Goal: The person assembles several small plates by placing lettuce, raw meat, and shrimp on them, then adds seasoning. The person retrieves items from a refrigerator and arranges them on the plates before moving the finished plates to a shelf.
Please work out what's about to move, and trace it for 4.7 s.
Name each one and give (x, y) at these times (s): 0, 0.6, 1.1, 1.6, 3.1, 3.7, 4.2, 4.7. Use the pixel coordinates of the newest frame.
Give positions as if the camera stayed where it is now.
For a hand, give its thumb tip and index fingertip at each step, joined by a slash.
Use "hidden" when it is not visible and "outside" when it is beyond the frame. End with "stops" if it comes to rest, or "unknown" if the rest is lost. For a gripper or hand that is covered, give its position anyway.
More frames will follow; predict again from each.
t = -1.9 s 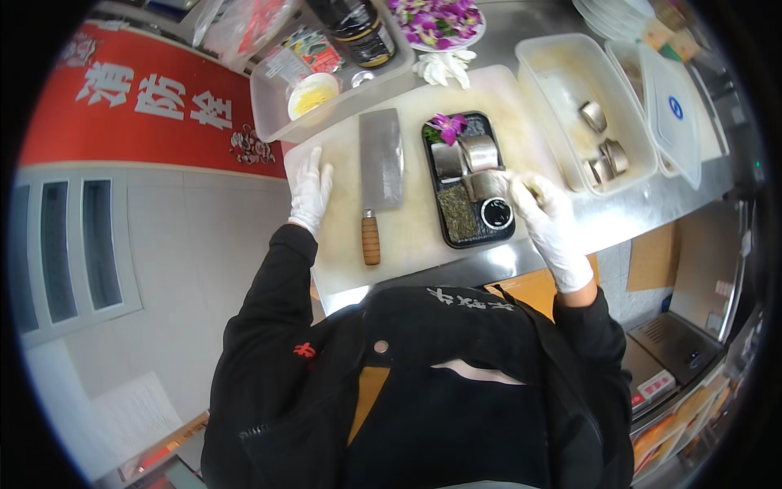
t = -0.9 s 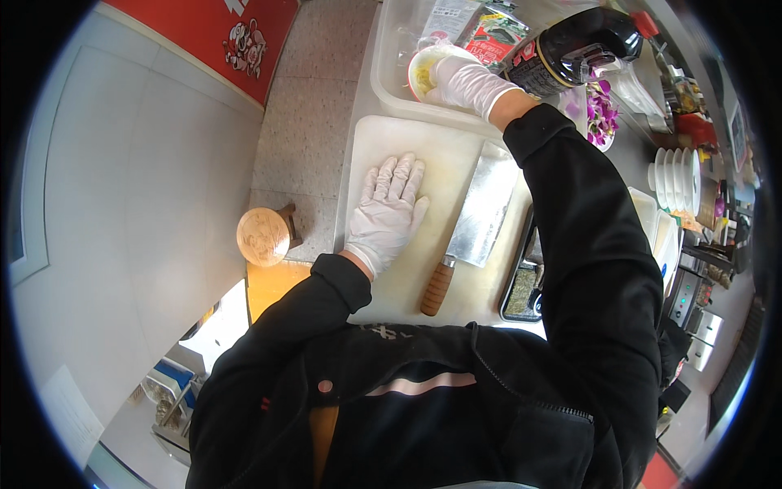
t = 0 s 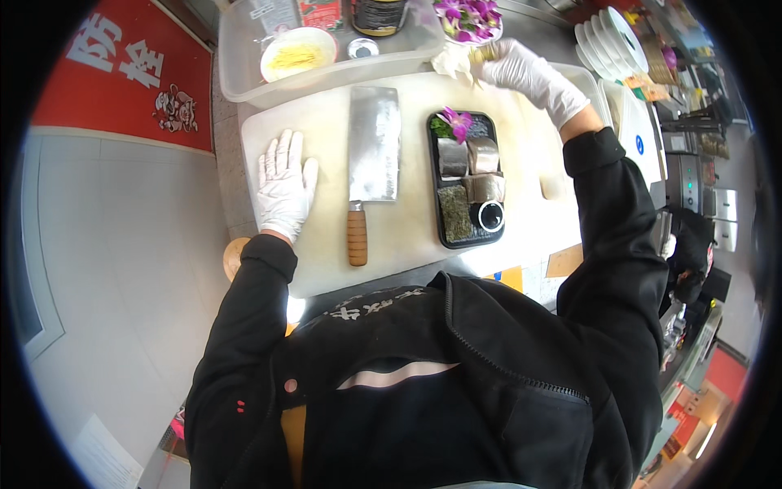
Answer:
black tray of fish with garnish: (467, 178) (467, 178) (467, 178) (467, 178) (467, 178) (467, 178) (462, 198) (459, 214)
pinch of yellow ginger strips: (479, 56) (481, 130) (482, 146) (482, 146) (482, 146) (482, 146) (477, 154) (472, 160)
pinch of yellow ginger strips: hidden hidden hidden (298, 65) (493, 149) (497, 162) (492, 168) (488, 173)
left hand: (311, 163)/(297, 134) (307, 166)/(293, 138) (315, 172)/(299, 144) (325, 177)/(307, 148) unknown
right hand: (461, 69)/(460, 70) (485, 131)/(487, 130) (429, 65)/(432, 59) (305, 69)/(312, 61) (490, 145)/(495, 143) (535, 238)/(529, 240) (476, 273)/(464, 277) (481, 284)/(483, 263)

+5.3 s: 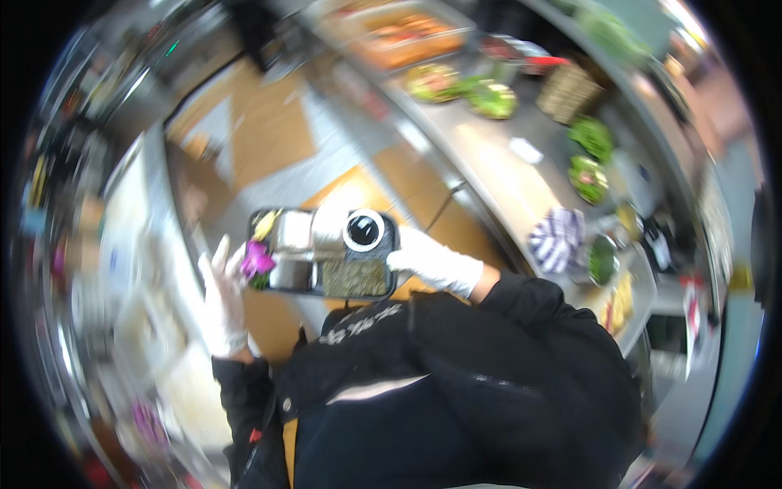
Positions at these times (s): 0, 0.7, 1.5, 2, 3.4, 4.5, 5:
black tray of fish with garnish: (323, 253) (557, 192) (666, 145) (675, 137) hidden (679, 125) (679, 125)
pinch of yellow ginger strips: (263, 226) (559, 106) hidden hidden hidden hidden hidden
pinch of yellow ginger strips: (266, 222) (560, 102) hidden hidden hidden hidden hidden
small white order ticket: (525, 150) (525, 150) (525, 150) (525, 150) (525, 150) (659, 106) (681, 114)
left hand: (202, 255)/(225, 236) (260, 162)/(290, 168) (285, 152)/(307, 161) (309, 142)/(320, 157) (349, 128)/(364, 148) (403, 173)/(410, 153) (395, 175)/(403, 155)
right hand: (383, 255)/(365, 234) (566, 280)/(570, 256) (672, 169)/(670, 167) (669, 140)/(670, 142) (657, 144)/(655, 134) (655, 121)/(659, 127) (677, 113)/(684, 114)

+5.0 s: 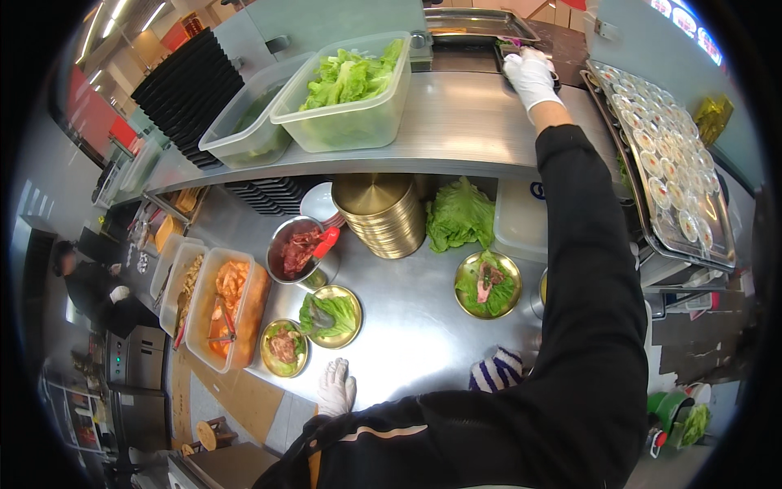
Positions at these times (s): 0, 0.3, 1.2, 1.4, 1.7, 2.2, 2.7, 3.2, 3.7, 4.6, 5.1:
pair of white order tickets: hidden (625, 256) (625, 256) (625, 256) (625, 256) (626, 227) (409, 338) (400, 343) (397, 342) stops
gold plate with lettuce and lamb: (487, 284) (487, 284) (487, 284) (487, 284) (487, 284) (487, 284) (487, 284) (487, 284) (487, 284) (490, 276) (452, 335)
left hand: (352, 380)/(344, 362) (352, 374)/(344, 356) (355, 362)/(350, 345) (352, 362)/(346, 346) (344, 363)/(338, 349) (349, 369)/(342, 357) (372, 373)/(369, 354) (390, 372)/(392, 351) (386, 372)/(388, 353) (359, 371)/(356, 355) (361, 367)/(357, 352)
right hand: (509, 60)/(515, 49) (428, 194)/(422, 165) (488, 393)/(489, 380) (578, 340)/(585, 323) (631, 265)/(640, 252) (632, 232)/(638, 217) (418, 343)/(434, 314) (426, 347)/(440, 320) (446, 240)/(448, 242) (506, 296)/(521, 289) (475, 362)/(473, 360)

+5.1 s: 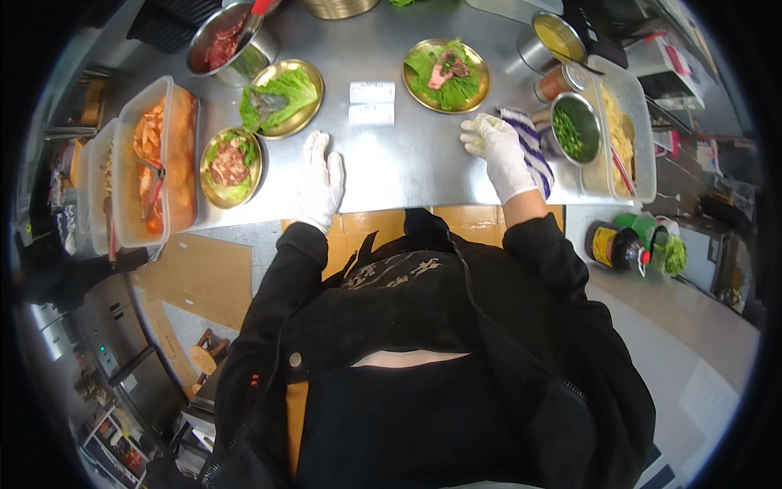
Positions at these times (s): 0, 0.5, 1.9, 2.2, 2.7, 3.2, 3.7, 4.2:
stainless steel refrigerator door: hidden (460, 193) (557, 290) (555, 294) (552, 297) (557, 287) (551, 291) (536, 255)
raw lamb chop: hidden hidden hidden hidden hidden (548, 181) (562, 276) (512, 279)
raw lamb chop: hidden hidden hidden hidden hidden (536, 178) (544, 277) (484, 269)
left hand: (335, 157)/(324, 138) (341, 161)/(329, 140) (515, 144)/(511, 137) (508, 123)/(515, 115) (507, 115)/(510, 107) (529, 163)/(529, 161) (535, 272)/(535, 264) (477, 290)/(481, 273)
right hand: (475, 119)/(470, 120) (453, 191)/(449, 186) (550, 336)/(568, 332) (554, 343)/(571, 340) (549, 351)/(565, 350) (555, 340)/(570, 337) (530, 331)/(552, 320) (495, 276)/(497, 250)

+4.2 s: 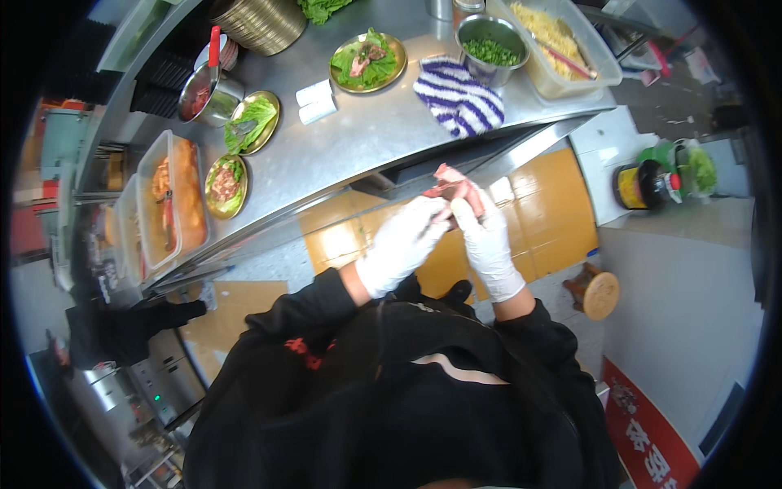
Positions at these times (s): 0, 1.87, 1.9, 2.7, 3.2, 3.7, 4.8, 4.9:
raw lamb chop: (461, 187) (383, 84) (383, 84) (384, 67) stops
raw lamb chop: (441, 196) (341, 55) (340, 54) (348, 70) stops
spice shaker with metal lid: (468, 6) (468, 6) (468, 6) (468, 6) (465, 17) (391, 51) (383, 25) (361, 32)
left hand: (446, 223)/(446, 205) (351, 74)/(346, 59) (348, 73)/(342, 58) (336, 71)/(327, 62) (314, 94)/(314, 87) (404, 56)/(392, 39) (335, 120)/(362, 118) (333, 121)/(360, 120)
right hand: (456, 200)/(453, 176) (396, 73)/(392, 55) (396, 73)/(392, 55) (400, 58)/(396, 38) (461, 17)/outside (391, 59)/(395, 26) (388, 39)/(385, 15) (373, 40)/(371, 17)

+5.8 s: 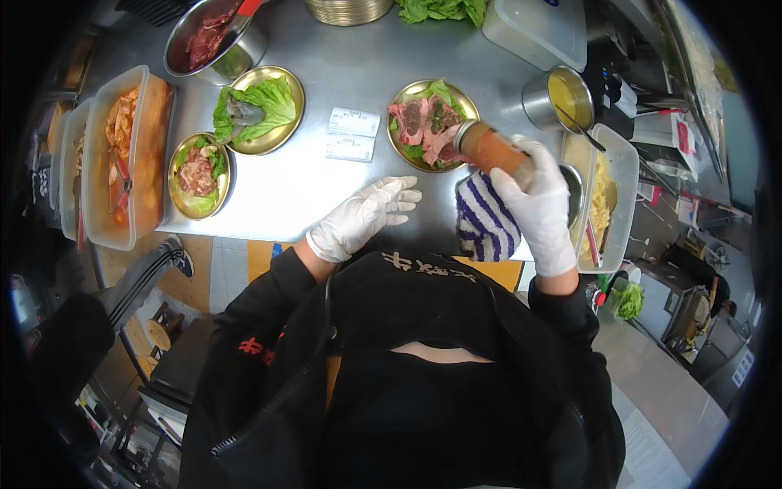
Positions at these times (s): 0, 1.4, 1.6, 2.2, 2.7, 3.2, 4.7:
spice shaker with metal lid: (494, 153) (496, 154) (515, 160) (539, 193) (517, 190) (418, 165) (495, 134)
left hand: (394, 183)/(412, 183) (499, 190)/(503, 127) (508, 179)/(528, 124) (531, 214)/(558, 164) (520, 196)/(520, 149) (449, 172)/(433, 140) (509, 155)/(501, 123)
right hand: (492, 173)/(512, 141) (496, 201)/(476, 184) (520, 225)/(523, 195) (520, 211)/(561, 163) (499, 201)/(540, 154) (497, 197)/(539, 135) (557, 218)/(575, 195)

